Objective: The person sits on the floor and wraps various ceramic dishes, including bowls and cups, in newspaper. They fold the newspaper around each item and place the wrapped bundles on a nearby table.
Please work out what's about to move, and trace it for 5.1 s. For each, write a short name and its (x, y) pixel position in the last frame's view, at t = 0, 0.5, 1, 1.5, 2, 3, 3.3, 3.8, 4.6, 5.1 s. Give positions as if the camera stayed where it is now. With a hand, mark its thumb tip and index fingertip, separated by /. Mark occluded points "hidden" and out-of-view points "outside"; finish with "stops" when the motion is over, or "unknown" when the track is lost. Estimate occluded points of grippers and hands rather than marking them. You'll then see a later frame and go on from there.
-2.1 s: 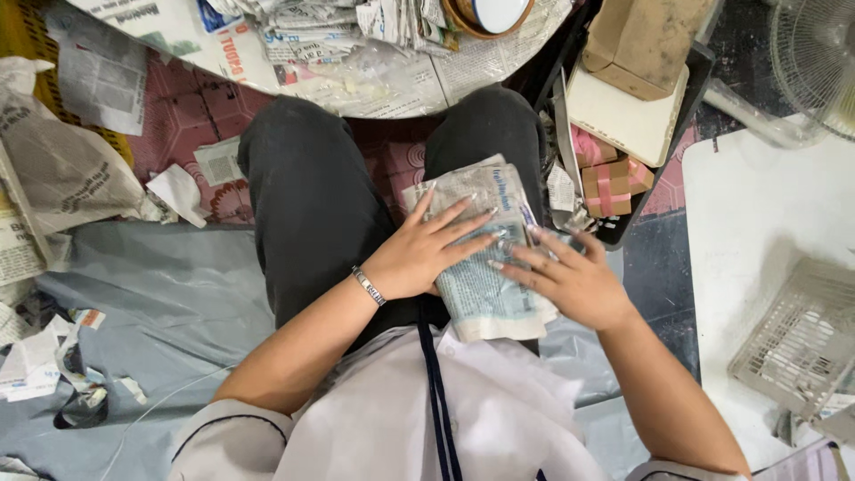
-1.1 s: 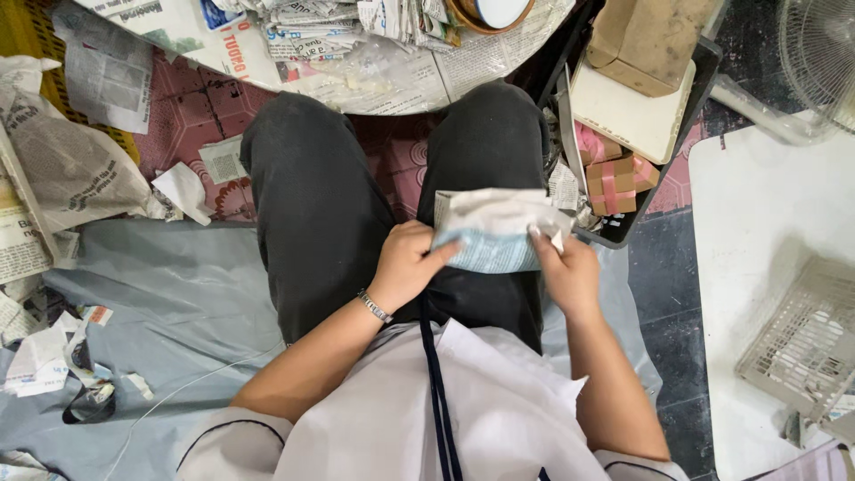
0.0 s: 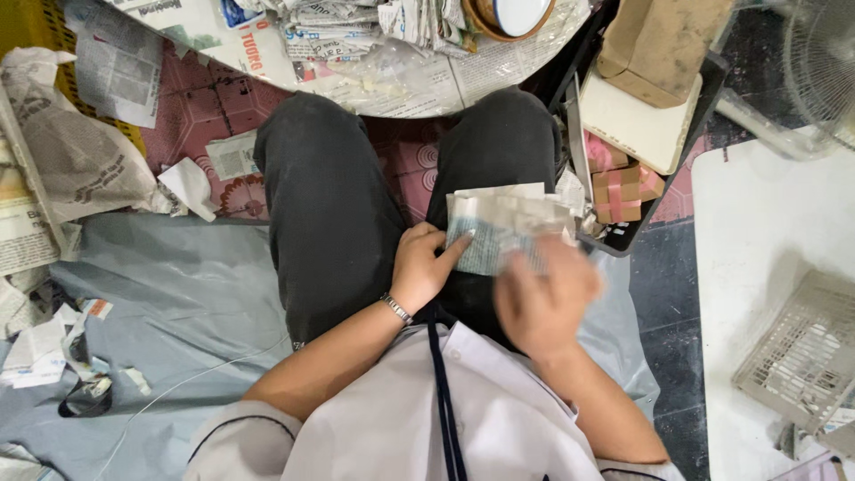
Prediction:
folded newspaper sheet with blue print: (501, 227) (490, 217) (507, 208) (498, 247) (508, 226) outside outside outside outside outside
left hand: (464, 243)/(449, 250) (458, 237)/(442, 244) (470, 256)/(481, 261) (449, 270)/(476, 234) (487, 223)/(468, 217) outside outside outside outside outside
right hand: (498, 264)/(504, 244) (480, 255)/(475, 217) (505, 270)/(488, 251) (529, 289)/(507, 275) (529, 223)/(545, 220) outside outside outside outside outside

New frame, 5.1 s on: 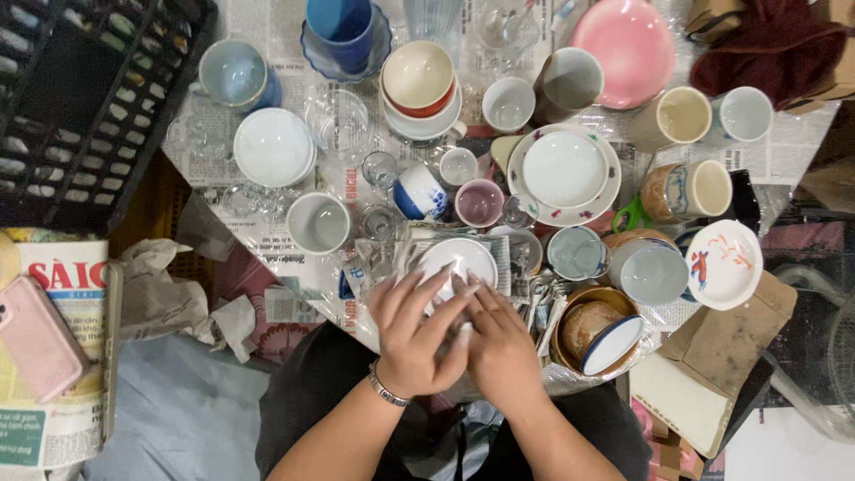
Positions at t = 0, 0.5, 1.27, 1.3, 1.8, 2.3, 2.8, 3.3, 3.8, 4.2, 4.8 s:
folded newspaper sheet with blue print: (448, 247) (494, 262) (469, 266) (468, 266) (471, 262) (471, 263) (472, 261) (475, 263) (479, 265) (488, 272) (491, 256)
small white saucer: (458, 271) (475, 277) (468, 295) (468, 295) (468, 289) (466, 291) (458, 297) (462, 305) (465, 304) (464, 304) (467, 287)
brown cup with white interior: (518, 250) (518, 250) (518, 250) (518, 250) (518, 250) (518, 250) (518, 250) (517, 252) (521, 247) (530, 252) (657, 70)
left hand: (459, 325)/(454, 288) (474, 263)/(462, 237) (460, 286)/(454, 261) (461, 286)/(455, 260) (482, 287)/(454, 231) (475, 291)/(451, 239) (476, 286)/(455, 236) (478, 291)/(454, 240) (476, 285)/(456, 241) (468, 278)/(455, 241) (475, 258)/(462, 230)
right hand: (464, 332)/(456, 298) (457, 352)/(450, 313) (438, 373)/(449, 321) (438, 373)/(449, 321) (436, 374)/(450, 322) (435, 372)/(449, 323) (541, 299)/(534, 264) (532, 299)/(516, 254) (538, 291)/(519, 259) (533, 290)/(532, 272) (634, 126)/(648, 116)

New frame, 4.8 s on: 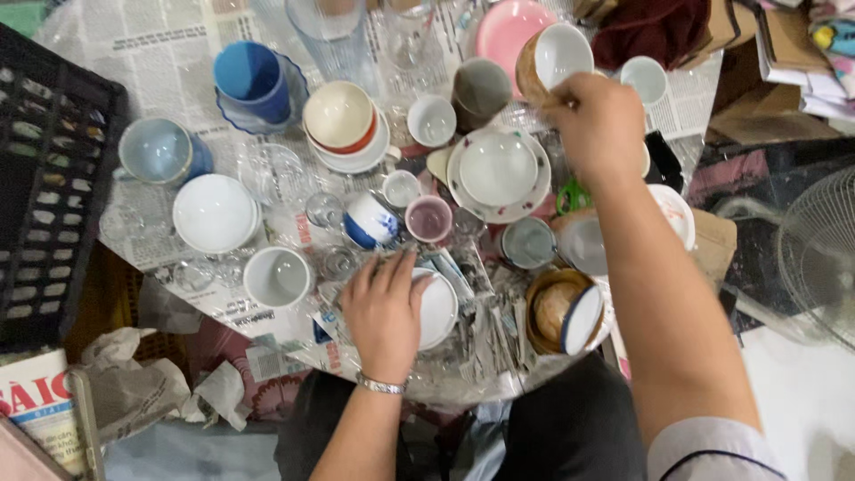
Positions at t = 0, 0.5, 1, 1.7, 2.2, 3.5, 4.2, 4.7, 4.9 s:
folded newspaper sheet with blue print: (445, 271) (450, 262) (450, 266) (465, 267) (455, 268) (460, 268) (452, 269) (453, 270) (444, 258)
brown cup with white interior: (554, 61) (531, 37) (520, 42) stops
left hand: (431, 277)/(411, 252) (430, 266)/(414, 245) (431, 268)/(415, 245) (434, 270)/(419, 247) (434, 270)/(420, 246) (431, 271)/(416, 247) (430, 272)/(414, 248) (415, 263)/(404, 266) (411, 263)/(400, 259)
right hand: (549, 115)/(559, 104) (533, 71)/(536, 64) (607, 117)/(612, 74) (626, 260)/(678, 190) (575, 362)/(555, 301) (571, 309)/(577, 291) (593, 311)/(621, 292) (467, 363)/(468, 320) (453, 323)/(420, 300)

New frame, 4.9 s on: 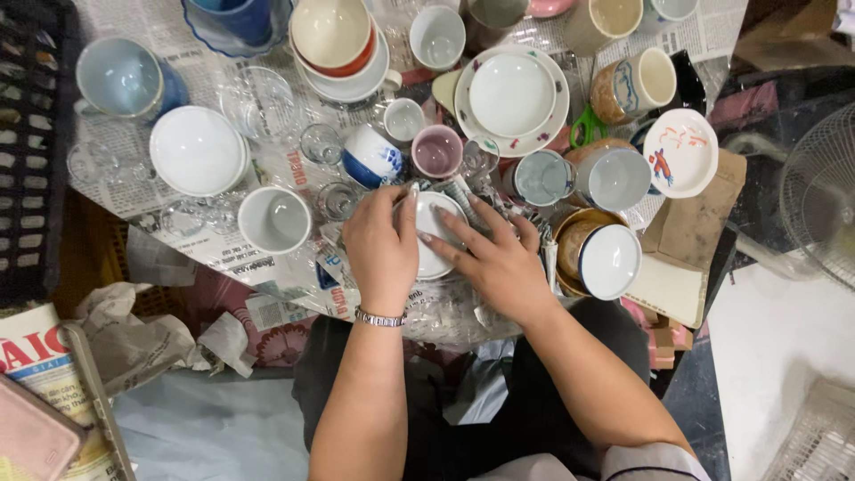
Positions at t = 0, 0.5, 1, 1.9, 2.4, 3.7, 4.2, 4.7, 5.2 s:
folded newspaper sheet with blue print: (452, 191) (445, 228) (449, 221) hidden hidden hidden hidden hidden hidden
small white saucer: (436, 235) (482, 197) (489, 127) (433, 224) (413, 229) (410, 230) (416, 228) (423, 228) (414, 223)
blue and white cup: (371, 156) (371, 156) (371, 156) (371, 156) (371, 156) (344, 151) (405, 26) outside outside
stack of newspaper bundles: hidden (423, 257) (425, 253) (373, 238) (367, 237) (351, 228) (358, 230) (361, 227) (354, 228)
left hand: (416, 197)/(404, 193) (425, 208)/(412, 174) (434, 219)/(405, 168) (345, 259)/(329, 270) (347, 254)/(340, 260) (424, 251)/(414, 236) (432, 260)/(418, 227) (433, 261)/(419, 227) (427, 264)/(372, 187)
right hand: (461, 262)/(427, 238) (509, 228)/(500, 203) (521, 165)/(499, 146) (445, 274)/(416, 240) (414, 277)/(397, 242) (351, 158)/(368, 131) (431, 40)/(444, 15) (506, 16)/(515, 4) (448, 248)/(424, 165)

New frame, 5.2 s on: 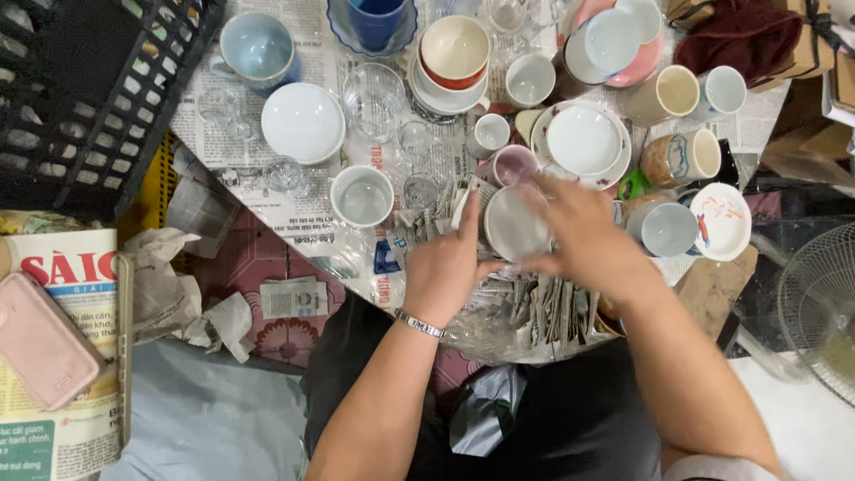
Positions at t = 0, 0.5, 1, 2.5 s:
small white saucer: (517, 223) (483, 224) (496, 225) (536, 317)
stack of newspaper bundles: (454, 220) (445, 235) (448, 241) (494, 351)
left hand: (500, 270)/(471, 192) (466, 271)/(439, 195) (476, 285)/(474, 213) outside/(452, 480)
right hand: (526, 257)/(527, 180) (476, 269)/(463, 216) (479, 275)/(481, 212) outside

